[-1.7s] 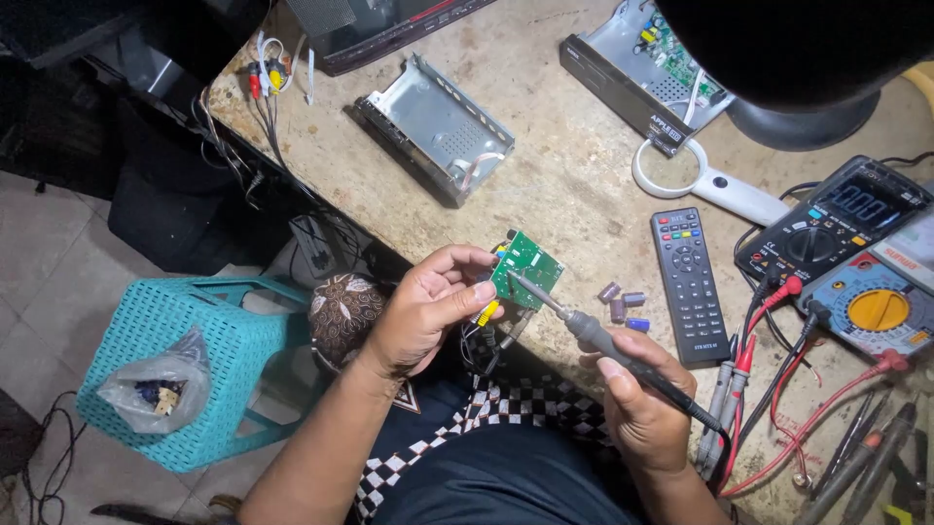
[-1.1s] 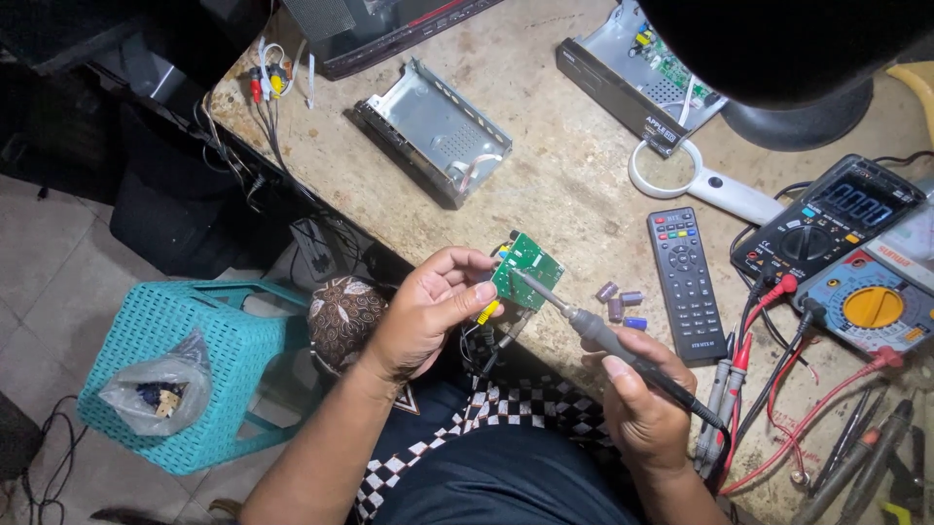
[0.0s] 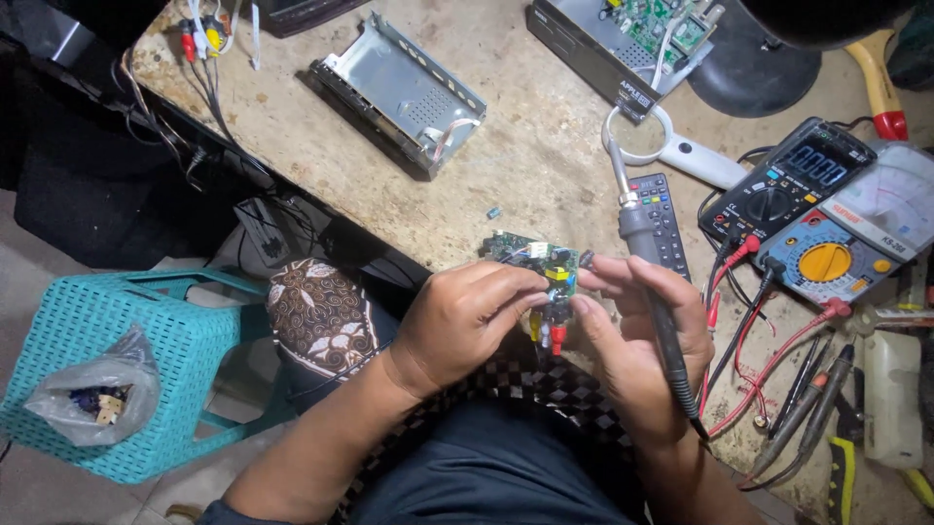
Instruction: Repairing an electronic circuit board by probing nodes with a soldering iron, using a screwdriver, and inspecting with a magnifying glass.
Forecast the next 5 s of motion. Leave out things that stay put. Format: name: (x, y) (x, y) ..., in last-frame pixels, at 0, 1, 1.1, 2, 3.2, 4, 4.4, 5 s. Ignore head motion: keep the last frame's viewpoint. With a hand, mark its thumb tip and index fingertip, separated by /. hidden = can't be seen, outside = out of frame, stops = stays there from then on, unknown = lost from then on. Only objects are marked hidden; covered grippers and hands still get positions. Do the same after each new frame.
green circuit board with RCA plugs: (537, 265) (470, 259) (469, 272) (460, 262) (460, 267) stops
soldering iron: (644, 255) (542, 221) (553, 221) (551, 314) (557, 314) stops
left hand: (546, 299)/(544, 289) (467, 276)/(479, 238) (458, 277)/(466, 243) (427, 291)/(428, 258) (432, 292)/(438, 262) (435, 292)/(441, 258) (436, 292)/(445, 258) (443, 293)/(450, 255)
right hand: (576, 311)/(634, 262) (490, 292)/(525, 236) (546, 281)/(555, 228) (580, 317)/(557, 300) (586, 322)/(563, 301) stops

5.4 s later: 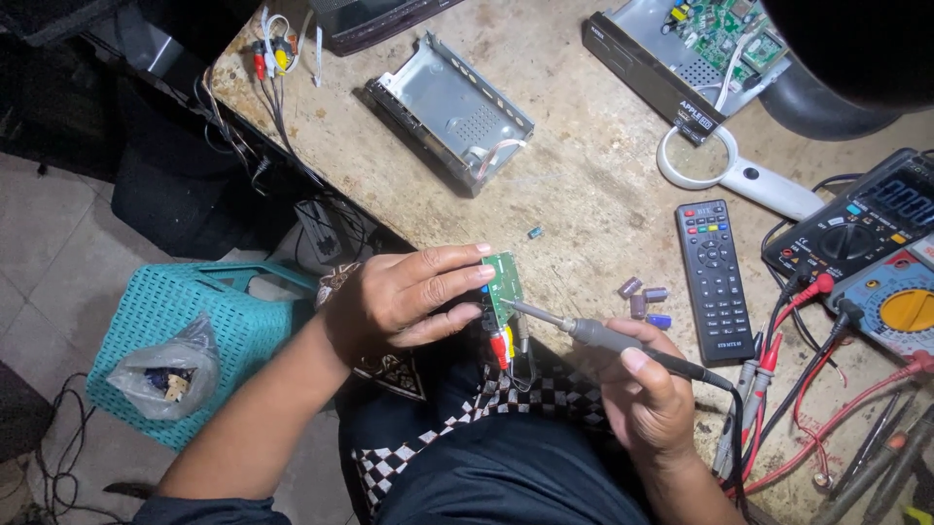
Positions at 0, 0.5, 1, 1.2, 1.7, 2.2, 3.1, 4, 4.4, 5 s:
green circuit board with RCA plugs: (502, 286) (500, 287) (488, 294) (477, 301) (469, 304) (471, 304) (538, 283) (490, 274) (478, 272) (475, 270)
soldering iron: (606, 337) (607, 339) (615, 336) (620, 333) (627, 332) (627, 328) (673, 293) (561, 310) (565, 345) (546, 342)
left hand: (477, 305)/(489, 272) (478, 306)/(489, 274) (481, 313)/(490, 278) (485, 309)/(492, 275) (490, 311)/(495, 273) (485, 295)/(493, 273) (561, 289)/(556, 275) (480, 278)/(491, 273) (447, 280)/(469, 261) (441, 278)/(461, 258)
right hand: (629, 357)/(610, 325) (630, 359)/(611, 327) (636, 355)/(617, 325) (643, 352)/(623, 322) (650, 352)/(632, 323) (649, 349)/(635, 318) (594, 343)/(659, 313) (545, 370)/(551, 333) (579, 377)/(580, 332) (568, 371)/(566, 332)

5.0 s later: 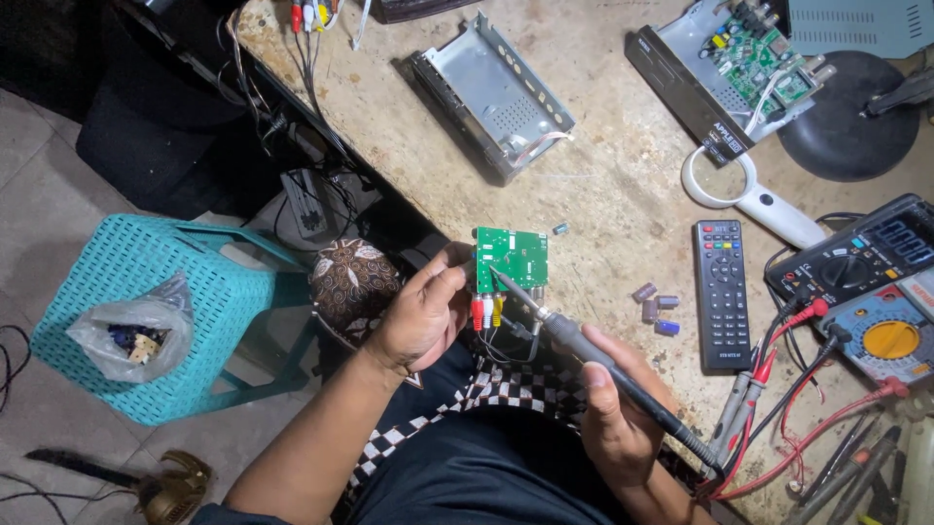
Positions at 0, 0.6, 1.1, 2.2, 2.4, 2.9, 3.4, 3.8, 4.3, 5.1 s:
green circuit board with RCA plugs: (511, 261) (493, 256) (543, 263) (592, 287) (571, 299) (569, 269) (591, 271) stops
soldering iron: (574, 340) (582, 303) (616, 301) (681, 345) (680, 357) (664, 335) (836, 473) outside outside outside
small teal capacitor: hidden hidden (480, 252) (571, 231) (571, 231) hidden hidden hidden hidden hidden
left hand: (466, 266)/(487, 249) (432, 264)/(448, 253) (466, 252)/(478, 250) (547, 275)/(555, 245) (522, 297)/(531, 262) (533, 268)/(534, 252) (582, 285)/(580, 258) outside outside outside
right hand: (595, 370)/(592, 332) (531, 343)/(558, 317) (555, 336)/(586, 300) (595, 362)/(660, 354) (595, 370)/(653, 373) (600, 370)/(640, 352) (758, 490)/(800, 490) outside outside outside

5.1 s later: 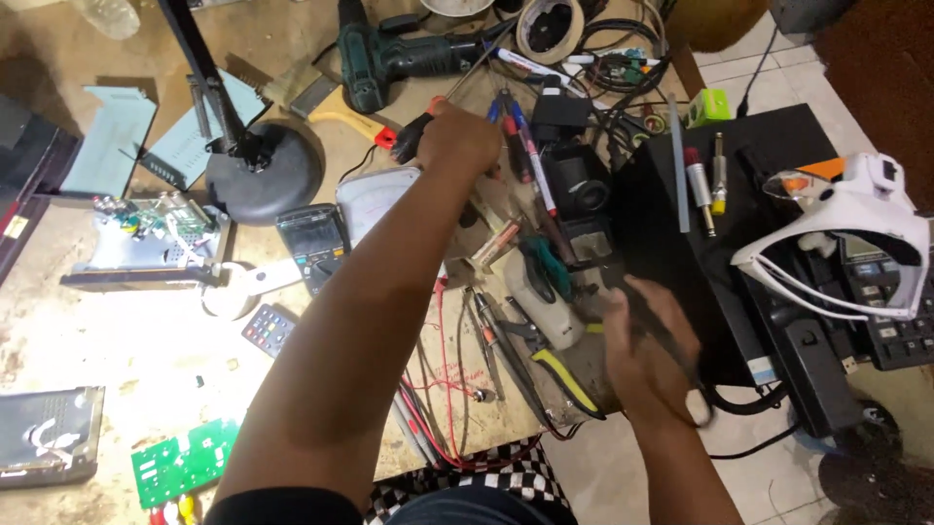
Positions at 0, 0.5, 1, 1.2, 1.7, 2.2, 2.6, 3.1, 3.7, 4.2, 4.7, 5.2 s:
soldering iron: (638, 306) (680, 328) (482, 373) (396, 393) (249, 436) (253, 436) (253, 436) (247, 440) (242, 445) stops
black and yellow desoldering pump: hidden hidden (133, 450) outside outside outside outside outside outside outside outside outside
left hand: (486, 133)/(443, 122) (524, 176)/(520, 174) (213, 457)/(260, 426) outside outside outside outside outside outside outside outside outside
right hand: (617, 293)/(622, 283) (690, 356)/(695, 343) (568, 383)/(554, 325) (399, 417)/(416, 380) (240, 441)/(248, 426) (243, 434)/(251, 424) (244, 442)/(252, 427) (241, 447)/(249, 429) (235, 449)/(241, 435) (235, 446)/(241, 432) (231, 446)/(233, 436) (227, 441)/(230, 432)

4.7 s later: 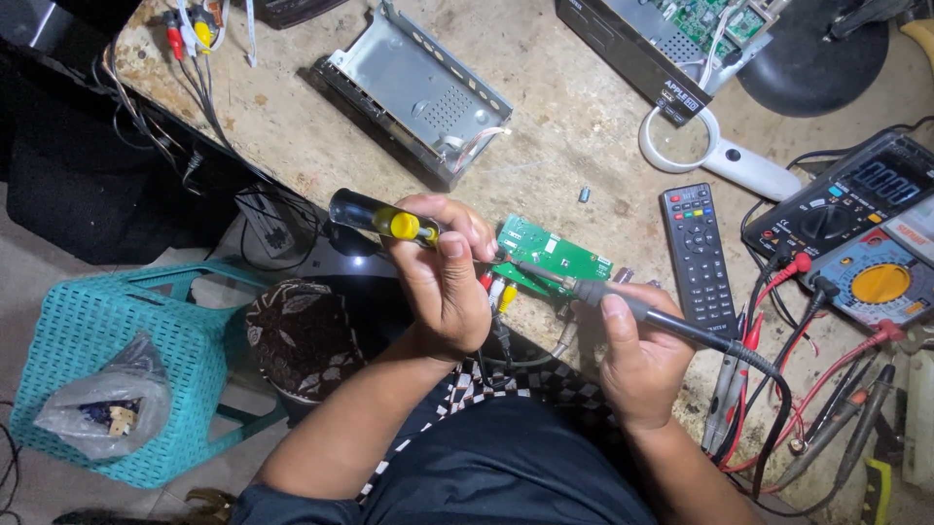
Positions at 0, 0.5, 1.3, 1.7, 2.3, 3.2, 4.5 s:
black and yellow desoldering pump: (409, 227) (378, 252) (380, 216) (414, 204) (354, 229) (415, 208) (293, 215)
left hand: (448, 235)/(449, 200) (426, 258)/(419, 222) (425, 220)/(418, 186) (454, 213)/(454, 186) (413, 248)/(397, 198) (465, 216)/(452, 183) (283, 204)/(353, 239)
right hand: (612, 299)/(610, 288) (620, 295)/(618, 285) (612, 295)/(613, 284) (610, 298)/(610, 286) (632, 296)/(630, 287) (607, 296)/(610, 285) (618, 294)/(618, 285)

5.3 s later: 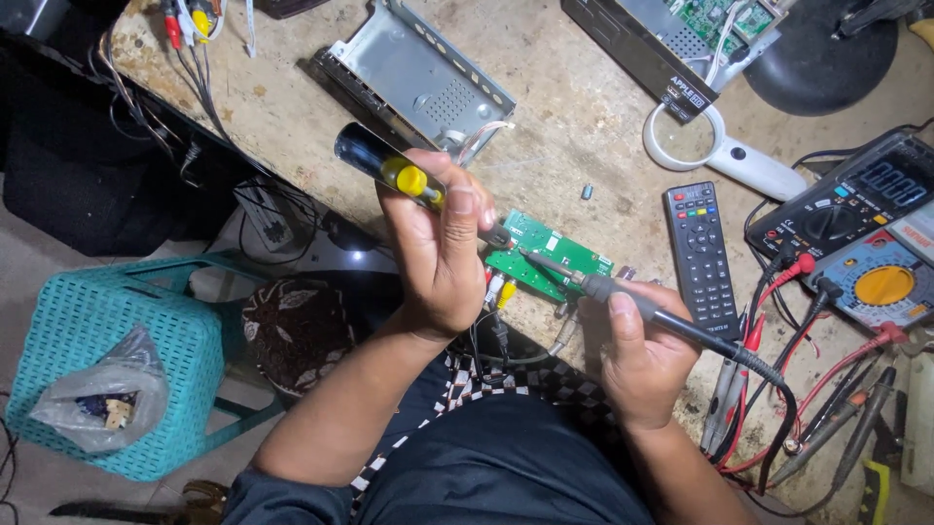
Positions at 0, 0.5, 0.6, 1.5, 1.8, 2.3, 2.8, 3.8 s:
black and yellow desoldering pump: (416, 184) (428, 182) (430, 183) (286, 206) (314, 216) (299, 163) (326, 198) (435, 178)
left hand: (460, 192)/(451, 161) (469, 191)/(464, 162) (470, 194)/(465, 164) (313, 217)/(343, 227) (338, 227)/(360, 223) (355, 177)/(335, 148) (346, 213)/(370, 188) (475, 188)/(464, 162)

